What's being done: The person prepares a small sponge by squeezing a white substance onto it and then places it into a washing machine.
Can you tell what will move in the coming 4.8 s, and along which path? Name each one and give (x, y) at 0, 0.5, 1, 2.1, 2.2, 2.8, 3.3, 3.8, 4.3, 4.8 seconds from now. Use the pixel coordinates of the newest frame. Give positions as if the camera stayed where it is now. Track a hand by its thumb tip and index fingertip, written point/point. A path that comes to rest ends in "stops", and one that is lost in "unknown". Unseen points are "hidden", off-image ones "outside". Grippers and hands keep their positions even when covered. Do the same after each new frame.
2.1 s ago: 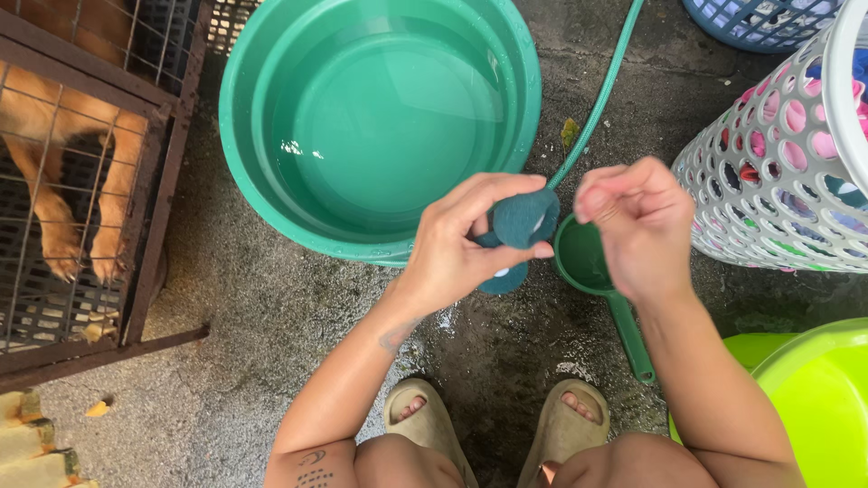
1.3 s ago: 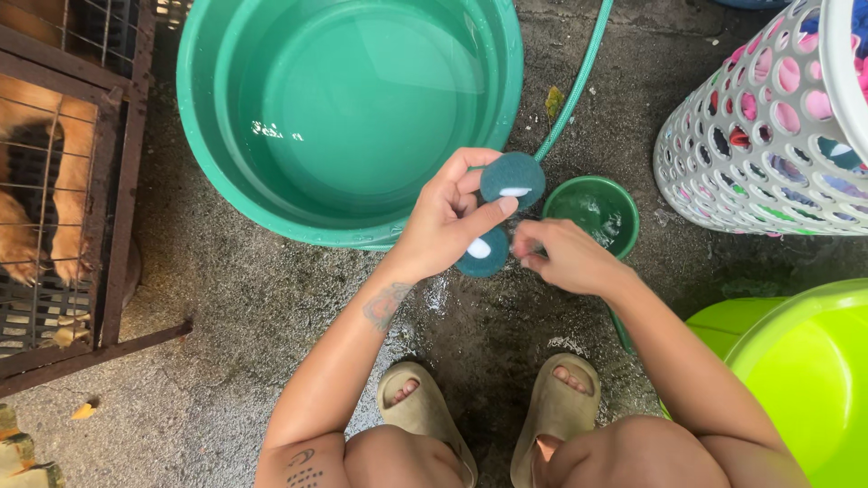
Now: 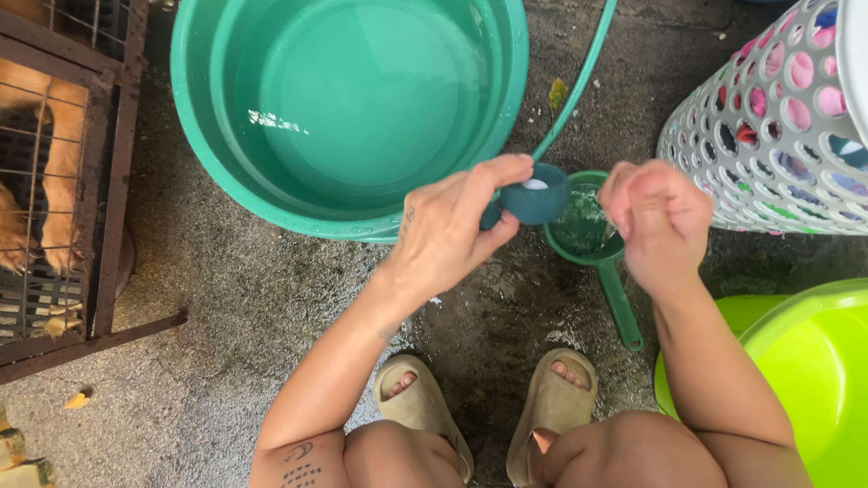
round dark teal sponge with white center: (497, 255) (497, 255) (506, 231) hidden hidden (534, 239) (528, 204) (585, 174) (527, 228) (517, 237)
round dark teal sponge with white center: (536, 194) (572, 214) (541, 219) hidden hidden hidden hidden (588, 160) (596, 206) (575, 224)
round dark teal sponge with white center: (491, 213) hidden hidden hidden hidden hidden hidden (551, 174) (578, 230) (564, 203)
left hand: (511, 215)/(518, 160) (547, 202)/(525, 174) (479, 211)/(505, 221) (506, 220)/(518, 222) (500, 223)/(514, 228) (510, 227)/(513, 208) (486, 193)/(516, 193) (510, 163)/(552, 133) (512, 186)/(511, 184) (489, 219)/(511, 221)
right hand: (640, 181)/(632, 204) (561, 220)/(570, 193) (532, 233)/(525, 208) (540, 199)/(534, 222) (556, 193)/(553, 228) (623, 224)/(642, 186) (821, 168)/(835, 146) (555, 202)/(574, 125) (574, 221)/(578, 190) (565, 208)/(560, 191)

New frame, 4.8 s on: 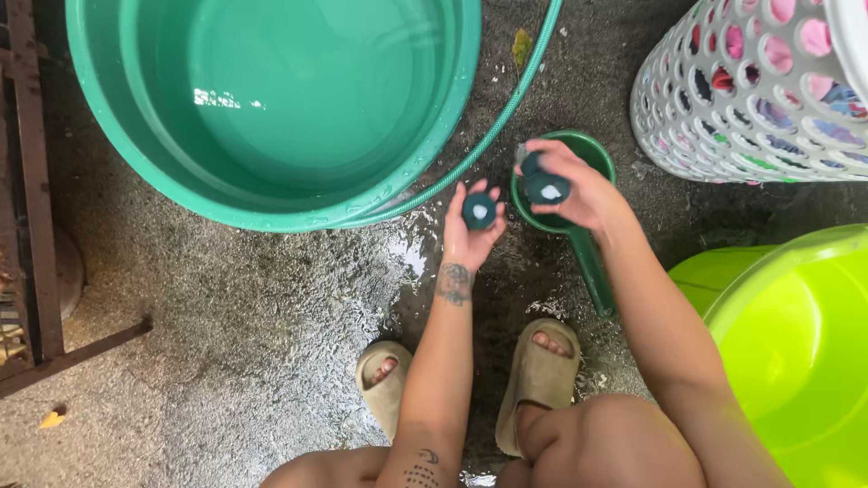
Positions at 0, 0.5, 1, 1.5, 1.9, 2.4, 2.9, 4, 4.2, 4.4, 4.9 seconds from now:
round dark teal sponge with white center: (479, 211) (482, 189) (487, 148) (506, 148) (544, 120) (563, 118) (570, 99) (585, 116) (575, 106) (569, 102) (553, 104)
round dark teal sponge with white center: (547, 187) (512, 171) (578, 127) (598, 111) (581, 93) (638, 65) (611, 97) (655, 81) (631, 83) (625, 79) (605, 101)
round dark teal sponge with white center: (534, 165) (550, 167) (580, 171) (579, 171) (575, 146) (632, 127) (602, 160) (650, 149) (619, 153) (612, 146) (587, 162)
left hand: (458, 187)/(482, 188) (493, 155)/(506, 136) (426, 136)/(488, 107) (463, 135)/(498, 72) (533, 110)/(557, 81) (531, 105)/(564, 84) (548, 109)/(561, 81) (561, 122)/(582, 93) (550, 108)/(573, 80) (528, 109)/(579, 83) (518, 110)/(550, 82)
right hand: (535, 171)/(530, 152) (481, 172)/(470, 166) (595, 133)/(573, 114) (601, 120)/(614, 73) (619, 58)/(615, 73) (704, 28)/(678, 49) (696, 37)/(667, 62) (727, 48)/(673, 74) (706, 51)/(644, 81) (695, 45)/(631, 73) (612, 181)/(651, 135)

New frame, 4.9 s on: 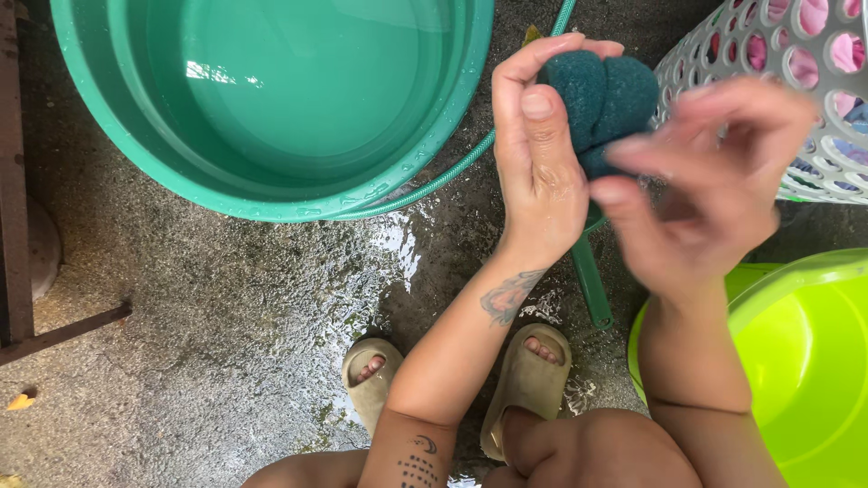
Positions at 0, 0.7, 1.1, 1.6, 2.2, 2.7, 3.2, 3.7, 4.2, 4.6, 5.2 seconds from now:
round dark teal sponge with white center: (572, 95) (574, 89) (565, 72) (570, 75) (574, 81) (560, 76) (556, 77) (571, 86) (597, 103) (594, 115) (593, 119)
round dark teal sponge with white center: (628, 95) (627, 78) (619, 68) (627, 76) (633, 89) (618, 90) (614, 92) (624, 117) (612, 161) (612, 168) (616, 171)
round dark teal sponge with white center: (605, 159) (611, 141) (605, 137) (604, 149) (604, 164) (593, 162) (593, 165) (588, 185) (559, 200) (558, 209) (560, 214)
left hand: (536, 99)/(569, 73) (576, 106)/(567, 66) (579, 84)/(557, 36) (557, 89)/(559, 29) (552, 97)/(563, 31) (511, 81)/(558, 36) (491, 77)/(553, 30) (501, 85)/(574, 37) (551, 76)/(614, 66) (547, 94)/(613, 72) (544, 118)/(611, 70)
right hand: (634, 179)/(678, 133) (614, 146)/(632, 145) (609, 140)/(636, 129) (647, 123)/(663, 124) (621, 131)/(642, 142) (709, 98)/(731, 117) (653, 122)/(682, 124) (756, 80)/(779, 94) (641, 113)/(649, 101) (667, 112)/(662, 115) (731, 93)/(718, 110)

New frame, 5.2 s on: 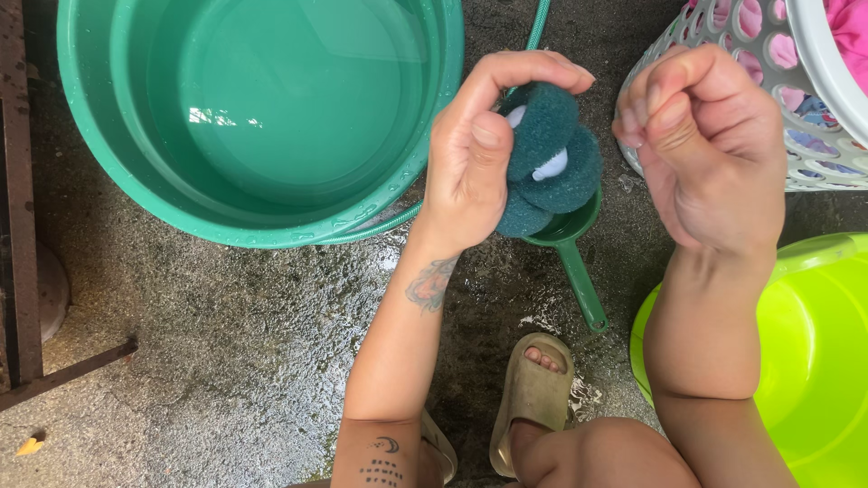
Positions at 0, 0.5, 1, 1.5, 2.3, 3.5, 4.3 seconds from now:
round dark teal sponge with white center: (540, 129) (489, 109) (462, 100) (438, 80) (432, 101) (452, 121) (461, 119)
round dark teal sponge with white center: (566, 172) (528, 155) (496, 156) (480, 85) (474, 82) (499, 116) (509, 113)
round dark teal sponge with white center: (521, 214) (492, 203) (467, 201) (469, 149) (475, 137) (497, 175) (507, 172)
left hand: (490, 129)/(556, 87) (405, 101)/(511, 73) (359, 75)/(486, 66) (384, 61)/(479, 40) (389, 93)/(481, 60) (406, 100)/(484, 85) (414, 96)/(491, 84)
right hand: (664, 98)/(658, 114) (694, 93)/(676, 103) (668, 96)/(646, 118) (621, 111)/(652, 109) (522, 211)/(518, 211) (522, 178)/(539, 169) (567, 161)/(575, 160)

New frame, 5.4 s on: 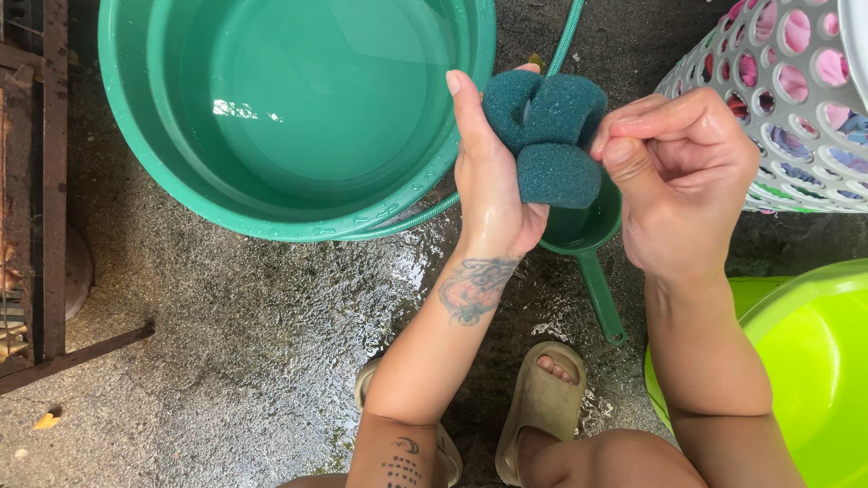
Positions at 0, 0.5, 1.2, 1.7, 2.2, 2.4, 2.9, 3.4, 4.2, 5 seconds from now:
round dark teal sponge with white center: (510, 106) (498, 104) (501, 103) (498, 99) (491, 101) (492, 100) (486, 102) (507, 109) (517, 111) (532, 117)
round dark teal sponge with white center: (566, 111) (555, 106) (556, 104) (554, 100) (547, 102) (550, 101) (544, 102) (562, 126) (579, 125) (585, 135)
round dark teal sponge with white center: (559, 175) (551, 169) (555, 166) (553, 162) (547, 167) (551, 166) (548, 166) (550, 194) (569, 195) (570, 204)
left hand: (446, 84)/(532, 71) (437, 84)/(521, 69) (442, 82)/(522, 64) (437, 76)/(528, 58) (426, 83)/(511, 65) (425, 84)/(509, 63) (420, 85)/(509, 57) (433, 81)/(532, 61) (444, 88)/(533, 60) (471, 100)/(533, 73)
right hand: (606, 137)/(633, 133) (608, 142)/(626, 128) (609, 147)/(619, 149) (632, 140)/(645, 130) (590, 159)/(597, 162) (592, 164)/(603, 165) (610, 163)/(623, 156) (635, 111)/(662, 110) (627, 126)/(648, 100) (689, 108)/(705, 109)

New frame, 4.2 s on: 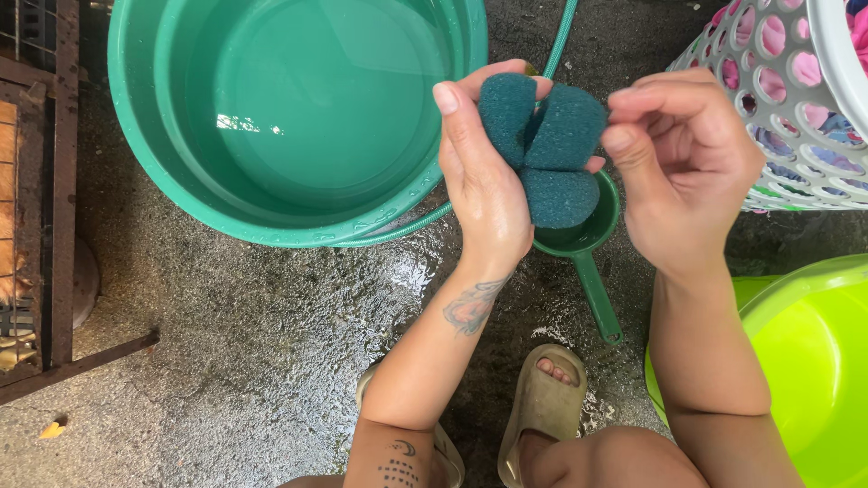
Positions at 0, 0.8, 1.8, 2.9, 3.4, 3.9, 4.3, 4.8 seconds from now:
round dark teal sponge with white center: (506, 117) (520, 122) (586, 132) (567, 132) (582, 142) (590, 151) (598, 164) (594, 167)
round dark teal sponge with white center: (566, 129) (571, 137) (606, 185) (603, 203) (569, 201) (557, 196) stops
round dark teal sponge with white center: (559, 197) (559, 204) (569, 231) (562, 243) hidden hidden hidden hidden
left hand: (434, 96)/(520, 68) (459, 107)/(520, 81) (548, 102)/(595, 102) (592, 142)/(560, 86) (632, 178)/(574, 89) (596, 181)/(572, 91) (565, 201)/(611, 86) (591, 205)/(595, 54)
right hand: (612, 128)/(631, 102) (671, 109)/(686, 109) (633, 107)/(666, 109) (607, 131)/(620, 120) (679, 108)/(701, 101) (633, 114)/(647, 95) (623, 133)/(628, 143) (629, 117)/(646, 109)

